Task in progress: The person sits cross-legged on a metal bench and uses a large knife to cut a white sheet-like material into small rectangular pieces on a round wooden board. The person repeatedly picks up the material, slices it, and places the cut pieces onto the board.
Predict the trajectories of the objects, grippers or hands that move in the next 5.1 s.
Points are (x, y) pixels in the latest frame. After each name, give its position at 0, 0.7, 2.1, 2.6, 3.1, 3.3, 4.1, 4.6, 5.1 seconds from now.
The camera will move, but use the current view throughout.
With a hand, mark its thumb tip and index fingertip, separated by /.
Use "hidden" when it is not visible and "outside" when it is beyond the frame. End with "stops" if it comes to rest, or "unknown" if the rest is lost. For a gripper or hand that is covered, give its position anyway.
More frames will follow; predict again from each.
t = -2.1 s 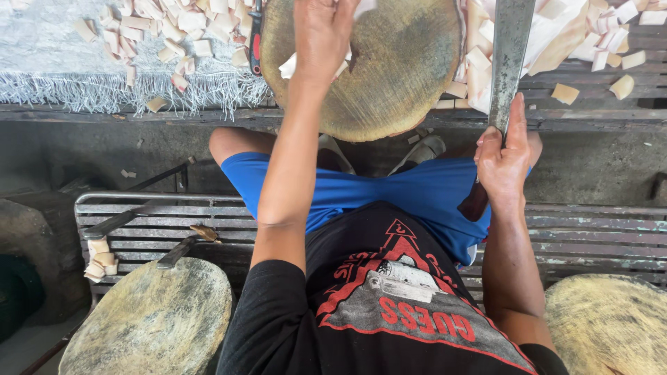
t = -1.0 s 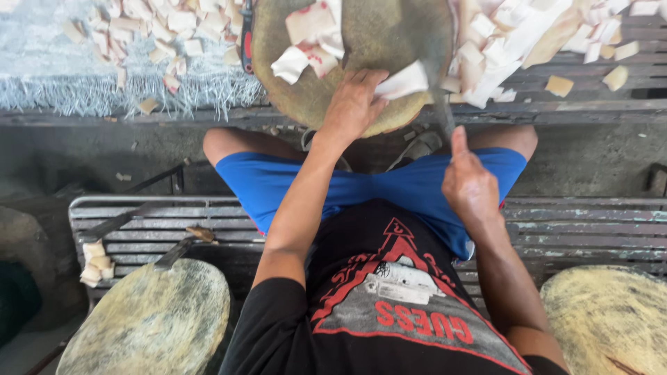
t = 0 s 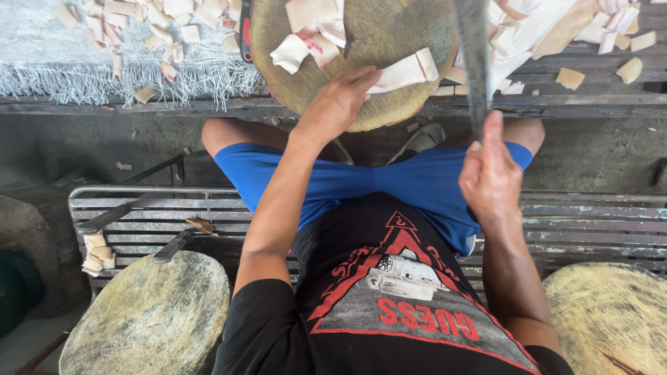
large machete-like knife: (475, 73) (475, 73) (461, 85) (512, 68) (542, 71) (435, 79) (442, 80) (407, 99) (492, 59)
white rind strip: (404, 73) (444, 40) (408, 73) (414, 72) (414, 70) (412, 78) (401, 79) hidden hidden
white rind strip: (308, 14) (308, 14) (308, 14) (308, 14) (308, 14) (308, 14) (308, 14) (318, 11) (345, 1)
left hand: (365, 96)/(376, 74) (409, 104)/(401, 48) (379, 98)/(379, 80) (392, 94)/(388, 80) (400, 89)/(396, 77) (401, 88)/(398, 76) (388, 91)/(380, 67) (318, 34)/outside (354, 0)/outside
right hand: (480, 149)/(504, 114) (479, 148)/(498, 110) (477, 153)/(480, 124) (488, 159)/(523, 131) (489, 155)/(519, 132) (462, 155)/(471, 120) (456, 165)/(468, 135) (453, 176)/(456, 140) (492, 130)/(511, 92)

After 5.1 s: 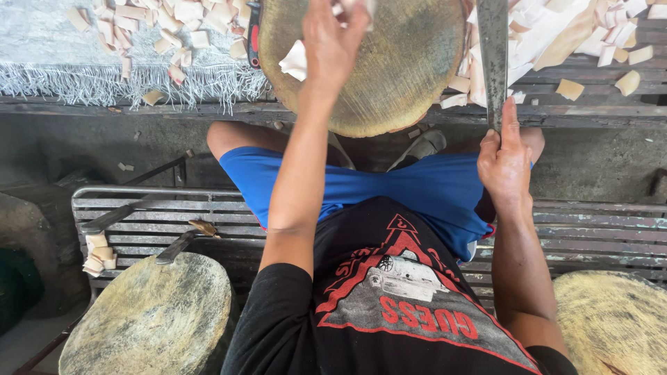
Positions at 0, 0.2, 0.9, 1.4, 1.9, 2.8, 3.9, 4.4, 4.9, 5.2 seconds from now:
large machete-like knife: (494, 68) (494, 75) (532, 82) (480, 75) (425, 74) (408, 82) (494, 78) (483, 79) (494, 79) (420, 77)
white rind strip: (352, 10) (427, 49) (418, 81) (416, 82) (411, 84) (397, 89) hidden hidden hidden hidden
white rind strip: (341, 34) (341, 34) (341, 34) (341, 34) (341, 34) (341, 34) (432, 80) (419, 89) (410, 97) (404, 96)
left hand: (360, 9)/outside (415, 60)/(395, 27) (384, 91)/(381, 79) (387, 85)/(387, 78) (390, 85)/(391, 77) (375, 73)/(372, 60) (408, 105)/(419, 75) (396, 113)/(396, 91) (394, 124)/(391, 99) (391, 118)/(388, 99)
right hand: (494, 137)/(513, 100) (490, 144)/(511, 107) (497, 161)/(524, 135) (480, 160)/(500, 131) (462, 161)/(472, 131) (450, 175)/(452, 140) (494, 153)/(518, 122) (485, 164)/(502, 134) (489, 162)/(511, 131) (457, 171)/(462, 137)

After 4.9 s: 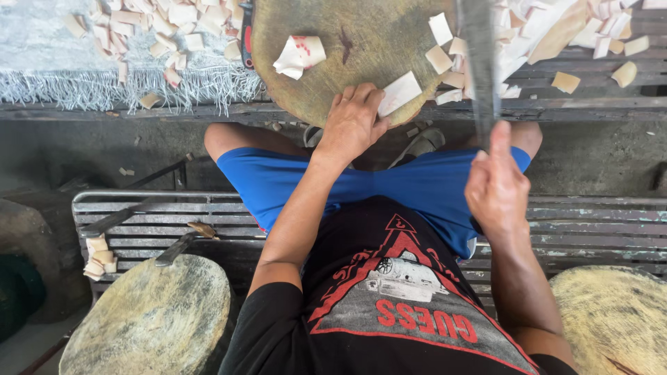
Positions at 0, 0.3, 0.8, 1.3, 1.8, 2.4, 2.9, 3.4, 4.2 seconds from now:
large machete-like knife: (483, 73) (409, 74) (420, 82) (422, 82) (431, 80) (467, 77) (479, 72) (451, 86) (401, 82)
curled rind strip with red stamp: (300, 55) (300, 55) (300, 55) (296, 50) (304, 38) (394, 86) (417, 83) (409, 85) (388, 94)
left hand: (385, 122)/(381, 97) (382, 116)/(379, 97) (387, 114)/(381, 96) (339, 75)/(309, 46) (314, 36)/(286, 13) (385, 110)/(386, 82) (393, 102)/(406, 81) (395, 108)/(402, 80) (376, 110)/(370, 96)
right hand: (480, 157)/(500, 125) (450, 168)/(453, 133) (453, 168)/(457, 135) (447, 167)/(458, 132) (455, 161)/(465, 128) (475, 153)/(494, 118) (483, 152)/(507, 118) (465, 163)/(475, 132) (450, 165)/(453, 135)

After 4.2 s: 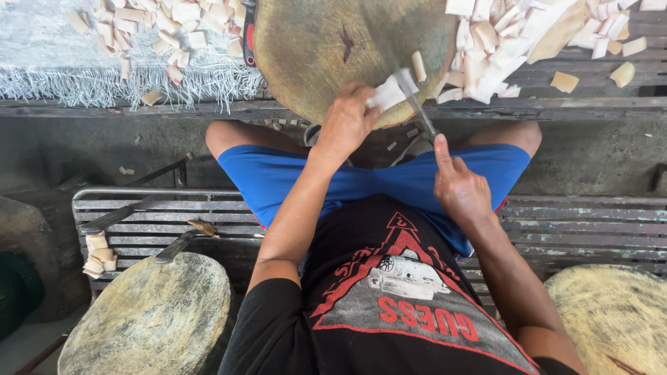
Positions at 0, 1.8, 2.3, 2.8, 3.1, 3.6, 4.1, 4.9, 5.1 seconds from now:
large machete-like knife: (403, 81) (557, 65) (530, 69) (399, 137) (569, 9) (500, 60) (431, 84) (347, 87) (329, 82)
large white rind sheet: (537, 31) (514, 19) (490, 12) (448, 1) outside (422, 18) (306, 35) (246, 54) (239, 61)
left hand: (378, 109)/(373, 94) outside unknown
right hand: (451, 164)/(455, 134) (521, 134)/(560, 103) (506, 164)/(538, 134) (466, 193)/(456, 163) (560, 96)/(578, 61) (491, 146)/(515, 111) (460, 173)/(472, 141) (399, 145)/(391, 111) (393, 144)/(382, 109)

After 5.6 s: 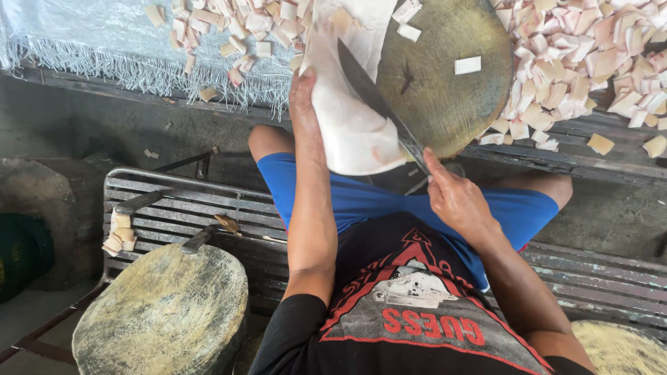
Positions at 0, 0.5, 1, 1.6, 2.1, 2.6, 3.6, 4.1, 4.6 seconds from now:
large machete-like knife: (384, 109) (411, 81) (476, 107) (618, 111) (500, 115) (447, 117) (452, 107) (612, 182) (446, 111)
large white rind sheet: (349, 89) (348, 90) (357, 82) (460, 79) (438, 79) (453, 78) (458, 92) (459, 95) (501, 91)
left hand: (307, 69)/(315, 53) (324, 92)/(321, 86) (342, 48)/(352, 37) outside (382, 92)/(331, 68) (399, 122)/(357, 85) (386, 153)/(366, 121) (389, 160)/(370, 131) (385, 160)/(371, 132)
right hand: (434, 183)/(431, 149) (447, 156)/(449, 122) (487, 166)/(498, 134) (584, 171)/(622, 141) (500, 198)/(521, 171) (471, 202)/(481, 170) (468, 196)/(481, 167) (523, 203)/(572, 198) (464, 196)/(476, 163)

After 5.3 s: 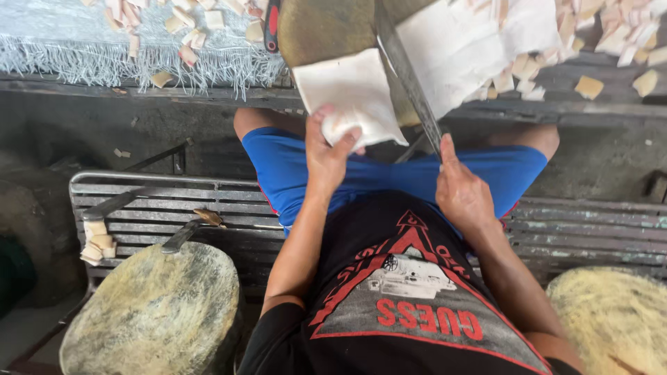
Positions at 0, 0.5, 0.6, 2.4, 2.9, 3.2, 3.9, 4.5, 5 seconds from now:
large machete-like knife: (409, 83) (552, 92) (549, 91) (541, 62) (526, 61) (534, 69) (465, 71) (433, 74) (624, 136)
large white rind sheet: (469, 50) (469, 50) (489, 36) outside outside stops
square white rind piece: (349, 99) (391, 46) (381, 26) hidden outside outside (411, 73) (405, 72) (411, 70)
left hand: (356, 135)/(333, 111) (392, 74)/(391, 42) (447, 56)/(467, 9) outside outside (414, 36)/(440, 6) (392, 74)/(368, 38) (396, 79)/(378, 40) (404, 88)/(368, 32)
right hand: (442, 176)/(448, 141) (513, 166)/(550, 133) (513, 166)/(550, 134) (504, 144)/(541, 111) (499, 143)/(531, 104) (505, 150)/(541, 109) (480, 157)/(495, 120) (467, 170)/(470, 135) (532, 172)/(580, 161)

